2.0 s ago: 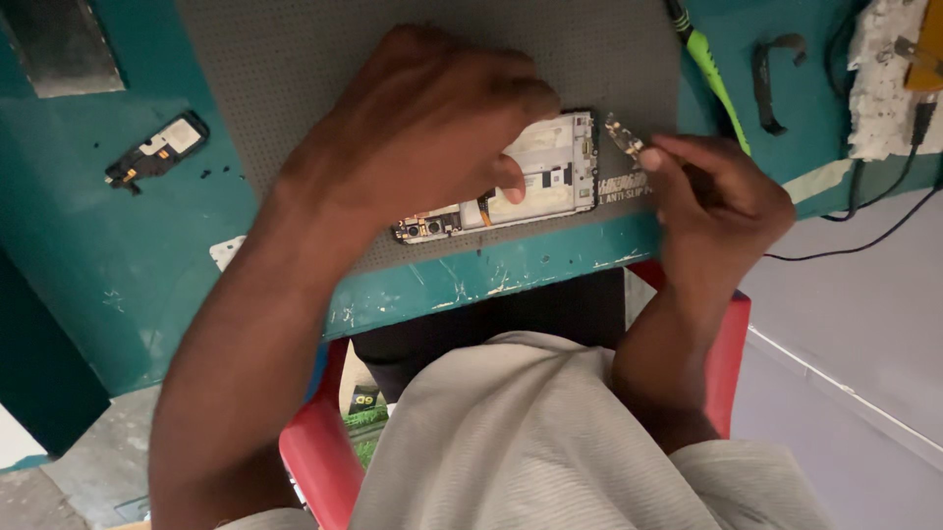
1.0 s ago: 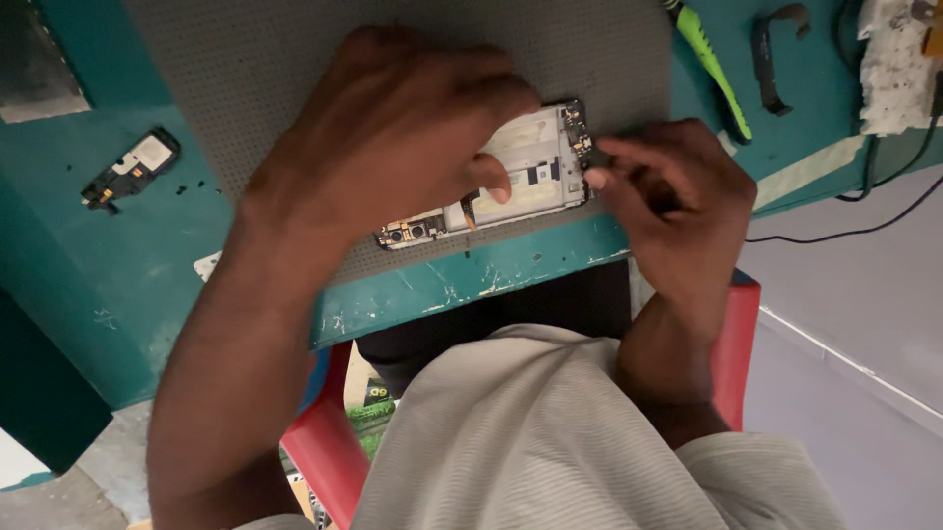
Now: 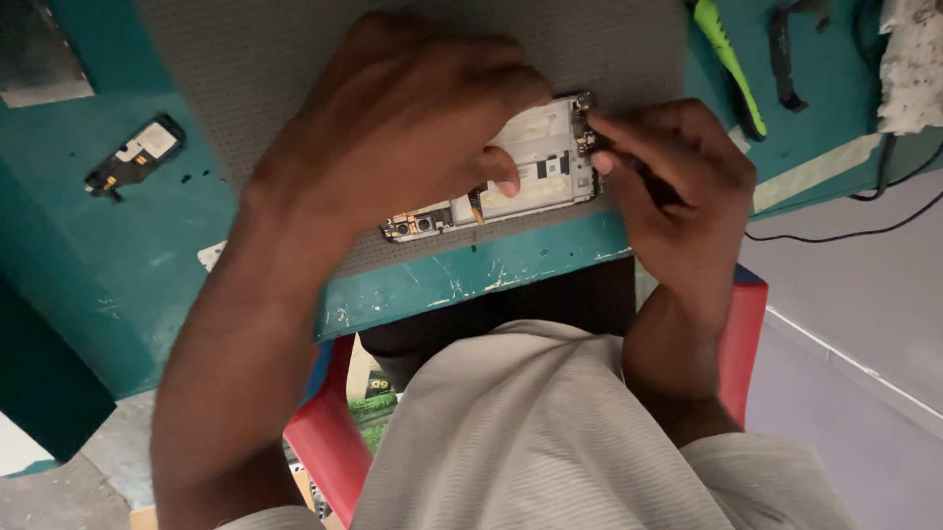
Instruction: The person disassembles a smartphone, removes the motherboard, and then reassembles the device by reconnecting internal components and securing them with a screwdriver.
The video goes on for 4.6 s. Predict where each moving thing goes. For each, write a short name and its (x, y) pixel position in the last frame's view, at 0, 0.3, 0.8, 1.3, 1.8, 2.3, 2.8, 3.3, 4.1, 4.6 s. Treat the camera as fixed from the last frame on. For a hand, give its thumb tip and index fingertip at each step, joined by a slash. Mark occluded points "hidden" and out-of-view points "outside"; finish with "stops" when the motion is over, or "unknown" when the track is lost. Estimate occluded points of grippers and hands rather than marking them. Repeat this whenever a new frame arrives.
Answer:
opened smartphone chassis with flex cable: (504, 174) (499, 176) (497, 175) (496, 176) (496, 177) (495, 179) (494, 178) (491, 178) (520, 157) (517, 160)
small charging port circuit board: (586, 135) (580, 138) (579, 136) (581, 137) (581, 138) (578, 142) (577, 140) (575, 139) (569, 125) (589, 132)
left hand: (506, 182)/(532, 102) (505, 185)/(522, 111) (504, 182)/(519, 107) (505, 178)/(518, 105) (506, 178)/(515, 106) (508, 183)/(520, 111) (499, 177)/(517, 110) (501, 180)/(515, 114) (534, 173)/(539, 76) (555, 162)/(557, 62)
right hand: (601, 155)/(609, 127) (594, 158)/(594, 125) (586, 157)/(591, 125) (583, 161)/(595, 133) (577, 170)/(590, 140) (582, 168)/(591, 140) (582, 173)/(591, 143) (577, 171)/(590, 147) (571, 155)/(572, 115) (578, 159)/(591, 121)

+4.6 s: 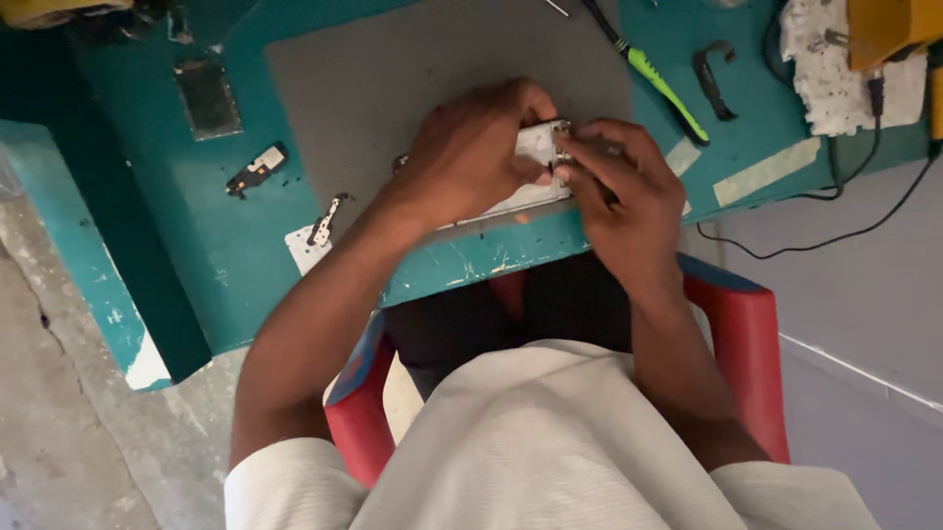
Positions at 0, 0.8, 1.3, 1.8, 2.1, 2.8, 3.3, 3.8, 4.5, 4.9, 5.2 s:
opened smartphone chassis with flex cable: (519, 177) (504, 54) (491, 36) (494, 32) (493, 31) (499, 9) (473, 26) (461, 35) (462, 11) (464, 14) (480, 30)
small charging port circuit board: (563, 147) outside outside outside outside outside (495, 14) (489, 19) outside outside outside
left hand: (548, 180)/(540, 113) (493, 5)/outside outside (480, 3)/outside (479, 3)/outside (486, 26)/outside (491, 32)/outside (485, 31)/outside (486, 21)/outside (487, 23)/outside (457, 16)/outside
right hand: (561, 170)/(561, 137) outside outside outside outside (521, 9)/outside (508, 27)/outside (519, 24)/outside outside outside outside

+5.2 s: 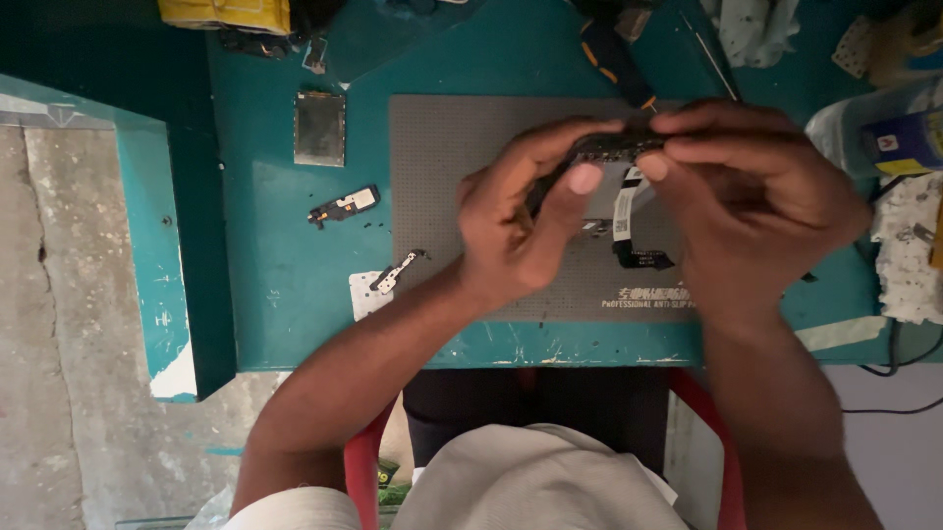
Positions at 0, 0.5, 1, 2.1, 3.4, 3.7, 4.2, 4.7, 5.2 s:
left hand: (586, 174)/(595, 130) (585, 168)/(594, 134) (570, 153)/(593, 129) (579, 165)/(589, 134) (585, 173)/(579, 138) (586, 167)/(585, 126) (597, 172)/(594, 116) (603, 169)/(594, 128) (606, 171)/(596, 131)
right hand: (648, 153)/(681, 142) (661, 146)/(688, 136) (650, 141)/(676, 132) (640, 138)/(667, 132) (642, 156)/(674, 132) (653, 160)/(681, 127) (647, 139)/(663, 134) (641, 140)/(679, 112) (651, 148)/(681, 125)

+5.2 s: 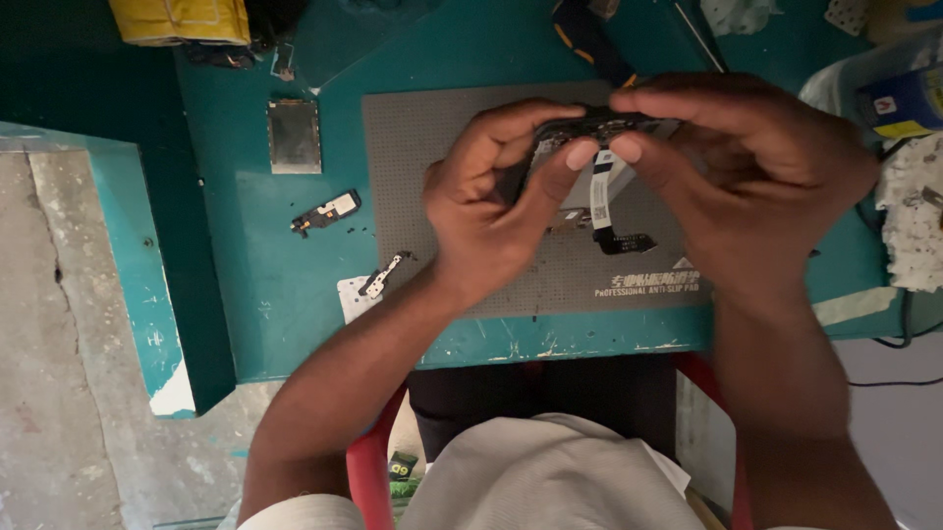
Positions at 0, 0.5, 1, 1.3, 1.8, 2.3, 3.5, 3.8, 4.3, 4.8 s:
opened smartphone chassis with flex cable: (586, 174) (579, 173) (574, 188) (576, 180) (582, 179) (584, 182) (571, 172) stops
small charging port circuit board: (601, 130) (595, 126) (594, 111) (591, 106) (588, 130) (610, 164) (586, 102) stops
left hand: (578, 156)/(564, 115) (565, 150)/(548, 117) (561, 135)/(550, 102) (563, 133)/(552, 97) (569, 144)/(551, 96) (576, 140)/(553, 95) (575, 141)/(546, 86) stops
right hand: (621, 129)/(649, 103) (617, 138)/(645, 103) (619, 131)/(640, 109) (619, 118)/(638, 107) (608, 122)/(634, 135) (629, 172)/(662, 181) (630, 130)/(628, 103) (627, 127)/(630, 110) (617, 129)/(630, 106) (632, 133)/(624, 109)

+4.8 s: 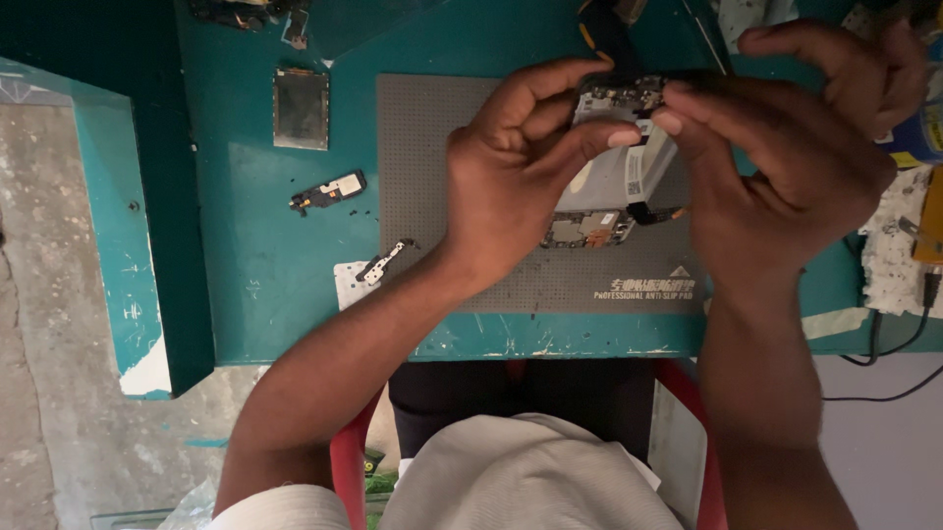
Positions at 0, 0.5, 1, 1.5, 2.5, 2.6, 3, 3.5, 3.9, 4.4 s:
opened smartphone chassis with flex cable: (606, 168) (607, 168) (606, 168) (604, 167) (607, 169) (607, 169) (606, 168) (609, 163) (609, 155) (631, 157)
small charging port circuit board: (634, 99) (633, 98) (629, 101) (629, 97) (637, 98) (637, 98) (636, 98) (629, 105) (635, 130) (642, 159)
left hand: (611, 136)/(592, 76) (614, 136)/(593, 77) (613, 136)/(595, 77) (614, 136)/(596, 80) (615, 140)/(601, 84) (616, 140)/(599, 85) (617, 143)/(603, 84) (607, 132)/(600, 94) (598, 148)/(598, 114) (604, 169)/(596, 135)
right hand: (674, 130)/(672, 103) (675, 118)/(673, 100) (667, 118)/(665, 93) (667, 130)/(667, 98) (682, 129)/(683, 106) (685, 133)/(679, 103) (685, 134)/(678, 103) (670, 125)/(674, 106) (664, 150)/(686, 135) (648, 159)/(705, 129)

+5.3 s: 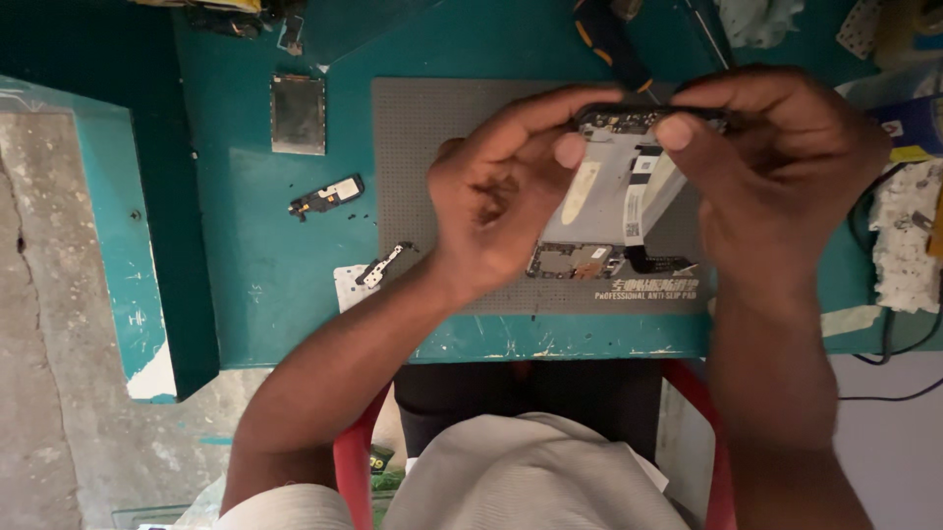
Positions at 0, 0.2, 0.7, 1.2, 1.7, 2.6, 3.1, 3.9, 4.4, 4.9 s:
opened smartphone chassis with flex cable: (607, 194) (604, 196) (602, 187) (611, 176) (635, 186) (611, 179) (608, 185) (597, 196) (596, 199) (585, 204)
small charging port circuit board: (631, 121) (627, 122) (620, 123) (639, 160) (634, 149) (624, 131) (625, 113) (619, 114) stops
left hand: (580, 157)/(590, 103) (584, 151)/(593, 103) (580, 147)/(585, 112) (601, 173)/(596, 133) (609, 197)/(607, 157) (586, 149)/(583, 123) (586, 135)/(587, 106) (595, 129)/(598, 101) (599, 127)/(604, 96) (597, 122)/(606, 97)
right hand: (674, 122)/(695, 110) (667, 123)/(686, 110) (656, 127)/(678, 110) (643, 169)/(698, 119) (631, 195)/(706, 151) (650, 147)/(685, 119) (663, 127)/(678, 96) (631, 115)/(650, 94) (627, 110)/(642, 109) (629, 126)/(630, 108)

